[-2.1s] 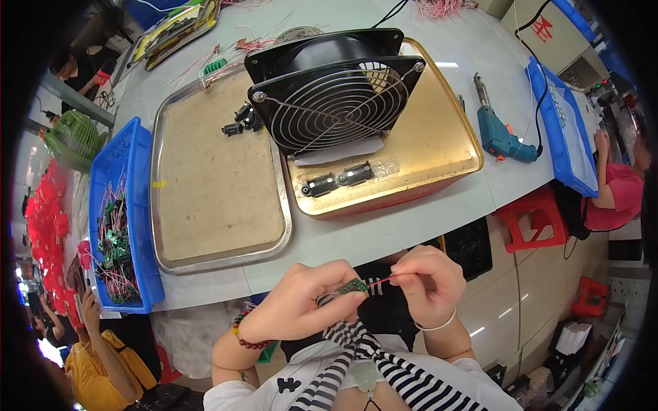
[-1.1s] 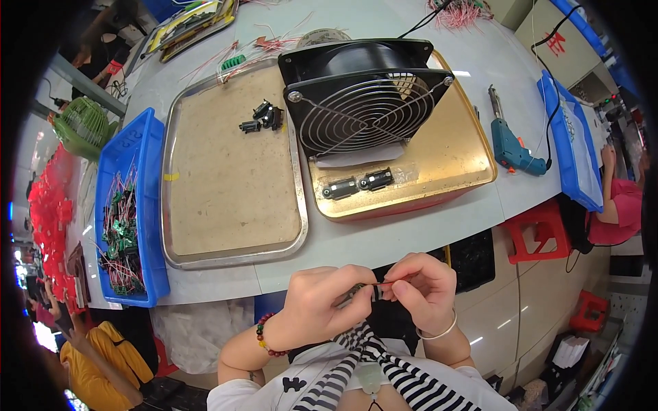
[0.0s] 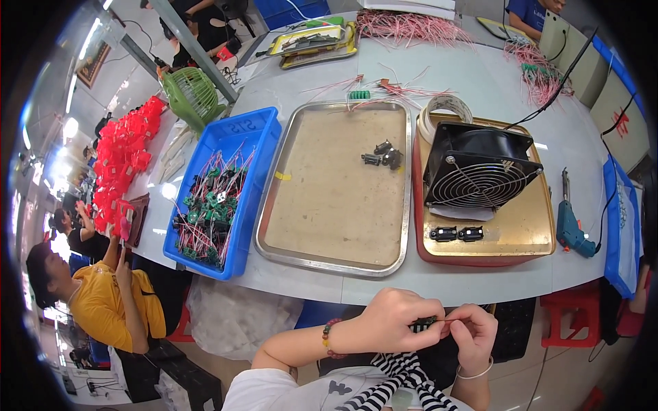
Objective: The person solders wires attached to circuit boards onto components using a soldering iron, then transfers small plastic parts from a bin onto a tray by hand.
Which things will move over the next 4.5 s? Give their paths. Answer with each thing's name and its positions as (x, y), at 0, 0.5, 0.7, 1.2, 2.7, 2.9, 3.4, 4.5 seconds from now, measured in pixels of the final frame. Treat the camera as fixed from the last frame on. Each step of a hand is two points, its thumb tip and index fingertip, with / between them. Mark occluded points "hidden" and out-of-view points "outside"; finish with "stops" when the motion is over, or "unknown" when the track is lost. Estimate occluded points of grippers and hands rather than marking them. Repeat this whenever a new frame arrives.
teal soldering gun: (568, 218) (568, 218) (568, 218) (564, 216) (489, 326) stops
green circuit board with wires: (423, 324) (407, 295) (394, 217) (391, 221) (413, 236) (414, 237) (415, 237) hidden
left hand: (440, 326)/(436, 320) (425, 304)/(424, 298) (413, 229)/(407, 230) (412, 226)/(410, 226) (427, 233)/(426, 229) stops
right hand: (453, 320)/(447, 320) (472, 319)/(471, 317) (535, 319)/(529, 319) (579, 252)/(577, 219) (461, 352)/(468, 342) (460, 353)/(464, 348) (459, 356)/(463, 349) (459, 353)/(467, 338)

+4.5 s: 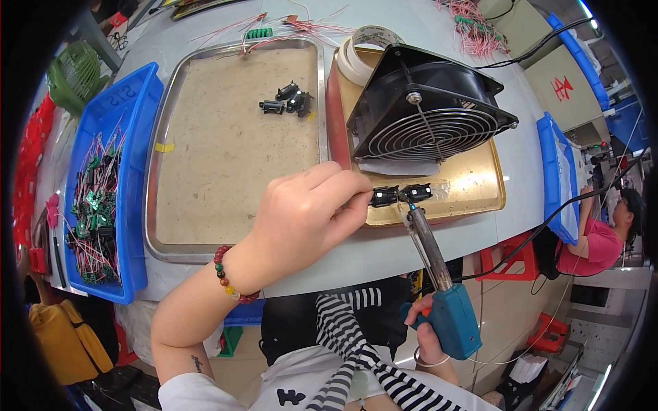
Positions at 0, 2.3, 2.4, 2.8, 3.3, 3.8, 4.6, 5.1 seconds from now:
teal soldering gun: (448, 296) (459, 299) (459, 300) (458, 298) (463, 298) (462, 296) (460, 294) (453, 294)
green circuit board with wires: hidden hidden hidden hidden (355, 202) (337, 162) (331, 159) (342, 155)
left hand: (359, 195)/(362, 191) (359, 195)/(361, 191) (359, 195)/(362, 191) (361, 197)/(362, 192) (376, 219)/(375, 205) (320, 197)/(335, 187) (353, 205)/(353, 197) (356, 199)/(352, 192)
right hand: (415, 324)/(418, 305) (425, 332)/(430, 292) (425, 333)/(430, 291) (426, 331)/(431, 292) (435, 322)/(439, 286) (429, 323)/(428, 292) (426, 322)/(427, 295) (424, 319)/(425, 305)

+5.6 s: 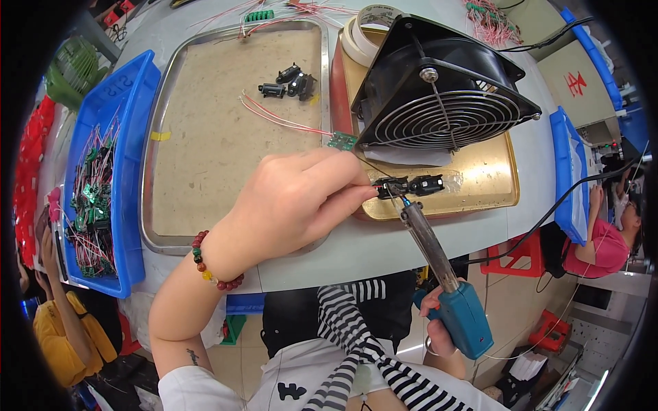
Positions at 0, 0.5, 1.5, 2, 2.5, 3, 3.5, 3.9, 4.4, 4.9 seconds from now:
teal soldering gun: (456, 296) (452, 299) (449, 301) (459, 296) (462, 298) (475, 297) (479, 297) (480, 290) (489, 279) (485, 275)
green circuit board with wires: (343, 141) (340, 141) (344, 139) (346, 138) (345, 138) (344, 139) (350, 133) (332, 185) (67, 117) (88, 176)
small black plastic component: (391, 187) (391, 187) (391, 187) (391, 187) (391, 187) (391, 187) (391, 187) (391, 187) (148, 168) (81, 170)
left hand: (360, 191)/(353, 187) (359, 192)/(355, 187) (359, 189)/(356, 187) (362, 190)/(356, 188) (363, 190)/(357, 188) (361, 189)/(358, 187) (366, 190)/(360, 169) (353, 209)/(330, 183) (76, 118)/(85, 128) (94, 183)/(87, 192)
right hand: (423, 318)/(428, 307) (421, 322)/(433, 302) (424, 321)/(432, 299) (427, 320)/(437, 303) (429, 319)/(437, 299) (441, 322)/(446, 291) (449, 322)/(451, 290) (451, 319)/(455, 284) (462, 309)/(465, 275) (452, 310)/(457, 272)

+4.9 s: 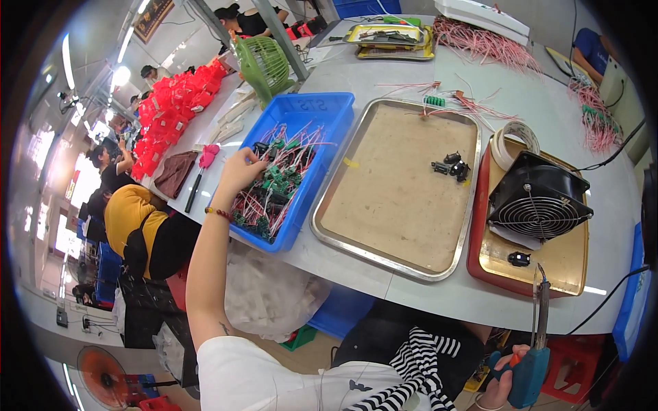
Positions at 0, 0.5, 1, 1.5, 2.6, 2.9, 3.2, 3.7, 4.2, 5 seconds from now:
teal soldering gun: (539, 352) (543, 354) (542, 345) (541, 358) (543, 363) (542, 358) (543, 362) (542, 364) (539, 372) (542, 372)
green circuit board with wires: (437, 84) (437, 84) (437, 84) (437, 84) (437, 84) (443, 87) (431, 82) (420, 191) (416, 212) (506, 273)
small black plastic component: (440, 167) (440, 167) (436, 176) (432, 184) (450, 179) stops
left hand: (265, 164)/(254, 167) (383, 176)/(367, 164) (441, 203)/(444, 172) (434, 193)/(433, 183) (424, 101)/(427, 98) (429, 103)/(429, 105) (413, 82)/(404, 86) (398, 232)/(373, 232) (403, 231)/(409, 201) (488, 280)/(503, 261)
right hand: (504, 373)/(519, 346) (506, 362)/(529, 333) (515, 367)/(530, 339) (518, 378)/(529, 347) (521, 376)/(528, 356) (521, 372)/(528, 350) (520, 375)/(529, 354) (517, 381)/(532, 353) (512, 388)/(526, 363) (512, 388)/(528, 363)

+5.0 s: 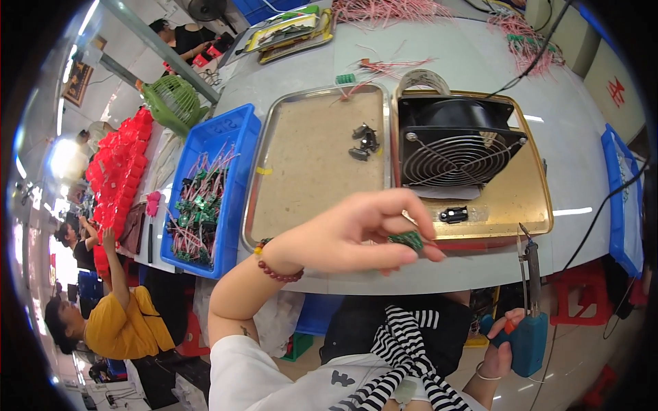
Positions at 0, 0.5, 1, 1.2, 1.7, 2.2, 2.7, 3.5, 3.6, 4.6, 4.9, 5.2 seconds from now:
teal soldering gun: (534, 321) (532, 326) (529, 323) (527, 324) (524, 326) (522, 327) (498, 324) (497, 319) (498, 319) (507, 318) stops
green circuit board with wires: (406, 241) (455, 211) (430, 212) (426, 205) (422, 203) (423, 205) (427, 207) (422, 207) (421, 207) hidden hidden hidden
left hand: (409, 250)/(422, 222) (447, 229)/(459, 223) (418, 227)/(427, 220) (412, 224)/(412, 218) (406, 225)/(407, 224) (419, 219)/(411, 219) (433, 212)/(431, 207) stops
right hand: (503, 346)/(515, 314) (502, 346)/(517, 318) (498, 346)/(511, 315) (496, 346)/(510, 316) (494, 346)/(505, 317) (489, 348)/(504, 317) (471, 339)/(483, 317) (463, 339)/(468, 328) (463, 338)/(469, 328) (477, 340)/(483, 313) (478, 341)/(485, 310) (477, 342)/(488, 309)

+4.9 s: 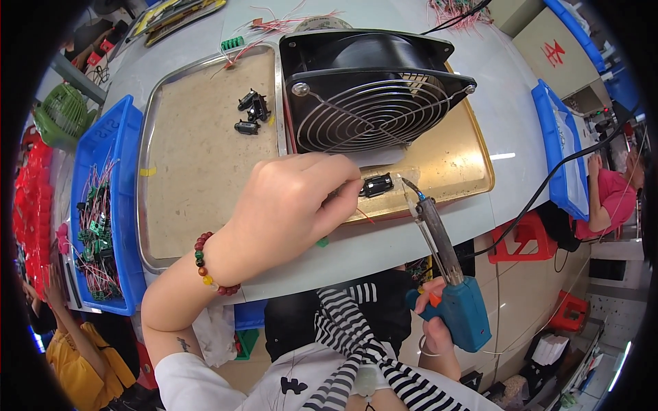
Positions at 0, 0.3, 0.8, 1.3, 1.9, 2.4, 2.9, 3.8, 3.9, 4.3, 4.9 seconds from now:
teal soldering gun: (460, 288) (459, 287) (464, 289) (450, 292) (438, 289) (441, 287) (461, 294) (473, 290) (474, 288) (492, 279) (481, 270)
green circuit board with wires: hidden hidden hidden (327, 161) (327, 161) (327, 161) (338, 169) (361, 184) (351, 184) (152, 156) (65, 153)
small black plastic component: (376, 185) (376, 185) (376, 185) (376, 185) (376, 185) (376, 185) (376, 185) (376, 185) (376, 185) (378, 204) hidden
right hand: (431, 320)/(430, 282) (429, 320)/(432, 280) (431, 323)/(438, 283) (423, 317)/(426, 296) (408, 316)/(422, 289) (416, 312)/(422, 295) (430, 318)/(433, 293) (443, 318)/(451, 282) (446, 317)/(452, 282) (461, 308)/(464, 276) (453, 299)/(456, 269)

